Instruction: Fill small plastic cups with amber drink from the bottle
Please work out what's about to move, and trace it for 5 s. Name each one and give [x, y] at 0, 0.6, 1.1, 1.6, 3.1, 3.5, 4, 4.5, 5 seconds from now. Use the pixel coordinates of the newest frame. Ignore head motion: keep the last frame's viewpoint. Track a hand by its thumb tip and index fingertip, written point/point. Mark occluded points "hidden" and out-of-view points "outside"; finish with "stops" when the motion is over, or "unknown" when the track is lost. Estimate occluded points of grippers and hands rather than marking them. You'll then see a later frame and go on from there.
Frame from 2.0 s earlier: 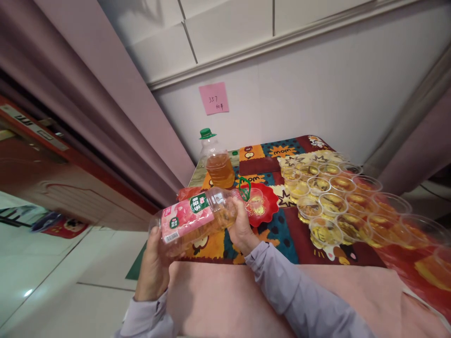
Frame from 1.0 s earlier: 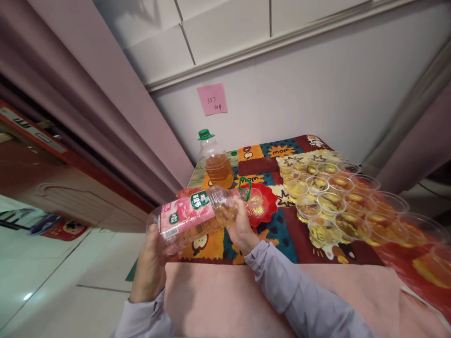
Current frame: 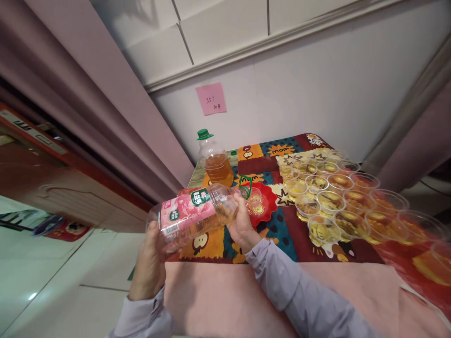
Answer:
clear bottle with pink label: [195, 216] [195, 216] [194, 215] [195, 216] [195, 218] [198, 228] [194, 234] [194, 234] [191, 232]
left hand: [160, 216]/[173, 211] [159, 217]/[174, 212] [159, 217]/[173, 213] [160, 216]/[173, 213] [157, 226]/[174, 217] [169, 253]/[161, 239] [196, 263]/[165, 245] [195, 261]/[166, 242] [196, 258]/[165, 241]
right hand: [235, 193]/[226, 195] [235, 193]/[226, 195] [234, 192]/[225, 196] [235, 192]/[224, 196] [233, 192]/[227, 194] [214, 202]/[218, 198] [208, 215]/[209, 199] [248, 208]/[244, 188] [250, 203]/[245, 189]

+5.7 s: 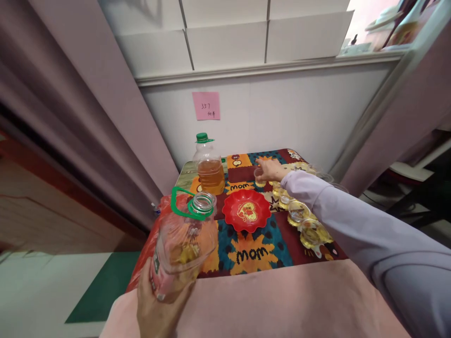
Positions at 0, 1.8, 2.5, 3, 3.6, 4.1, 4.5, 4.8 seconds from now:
clear bottle with pink label: [183, 246] [189, 244] [190, 242] [192, 244] [196, 237] [196, 233] [193, 233] [193, 230]
left hand: [189, 274]/[148, 257] [190, 277]/[150, 262] [192, 276]/[151, 259] [196, 277]/[152, 260] [147, 271]/[166, 247] [150, 253]/[158, 242] unknown
right hand: [258, 178]/[257, 164] [208, 196]/[207, 199] [251, 211]/[245, 204] [216, 233]/[208, 210] [219, 208]/[217, 201] [230, 202]/[225, 202] stops

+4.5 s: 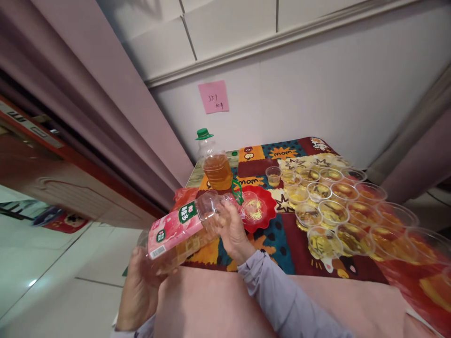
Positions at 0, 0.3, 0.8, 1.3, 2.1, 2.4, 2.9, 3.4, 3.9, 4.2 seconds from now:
clear bottle with pink label: [187, 230] [186, 228] [187, 225] [187, 223] [186, 221] stops
right hand: [225, 201]/[222, 203] [226, 201]/[222, 202] [230, 199]/[224, 200] [231, 197]/[224, 198] stops

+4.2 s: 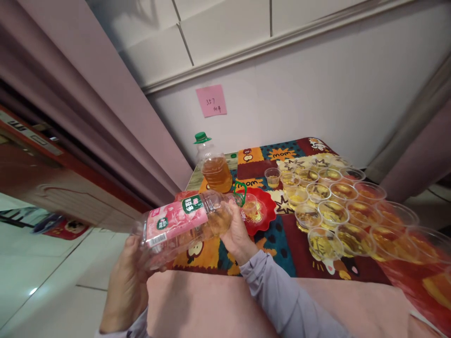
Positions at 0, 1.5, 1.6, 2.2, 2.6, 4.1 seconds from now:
clear bottle with pink label: [183, 225] [172, 251] [170, 253] [179, 241] [175, 242] [174, 240]
small clear plastic cup: [252, 206] [252, 206] [252, 206] [250, 205] [252, 209] [387, 257]
left hand: [146, 231]/[153, 228] [187, 270]/[152, 258] [187, 272]/[153, 258] [185, 270]/[153, 256] [185, 271]/[153, 255] [189, 272]/[155, 252]
right hand: [229, 196]/[223, 204] [162, 265]/[184, 218] [160, 274]/[185, 218] [242, 211]/[246, 197] [243, 219]/[247, 193] [370, 267]/[397, 246]

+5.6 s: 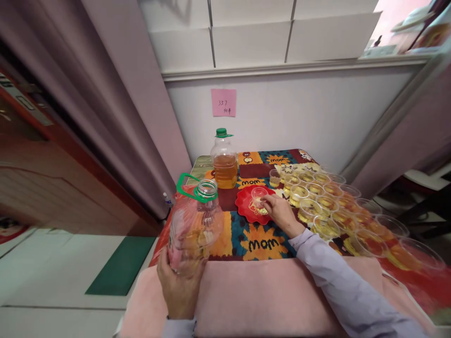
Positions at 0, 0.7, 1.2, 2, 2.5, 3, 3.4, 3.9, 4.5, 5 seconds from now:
clear bottle with pink label: [192, 228] [207, 224] [215, 213] [212, 203] [215, 195] [215, 192] [214, 192] [216, 189] stops
left hand: [203, 254]/[166, 243] [187, 254]/[158, 247] unknown
right hand: [263, 202]/[260, 201] [225, 201]/[226, 193] [242, 188]/[238, 190] [250, 185]/[239, 189] [254, 182]/[239, 185] [253, 181]/[239, 183] stops

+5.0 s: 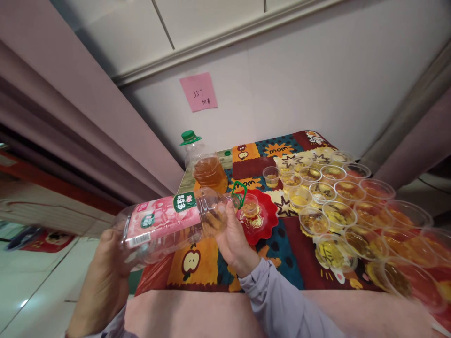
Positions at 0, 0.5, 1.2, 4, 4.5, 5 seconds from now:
clear bottle with pink label: [172, 223] [171, 223] [187, 225] [172, 208] stops
left hand: [121, 226]/[141, 218] [121, 226]/[143, 217] [148, 251]/[132, 240] unknown
right hand: [231, 199]/[215, 199] [231, 200]/[216, 203] [220, 201]/[222, 197] unknown

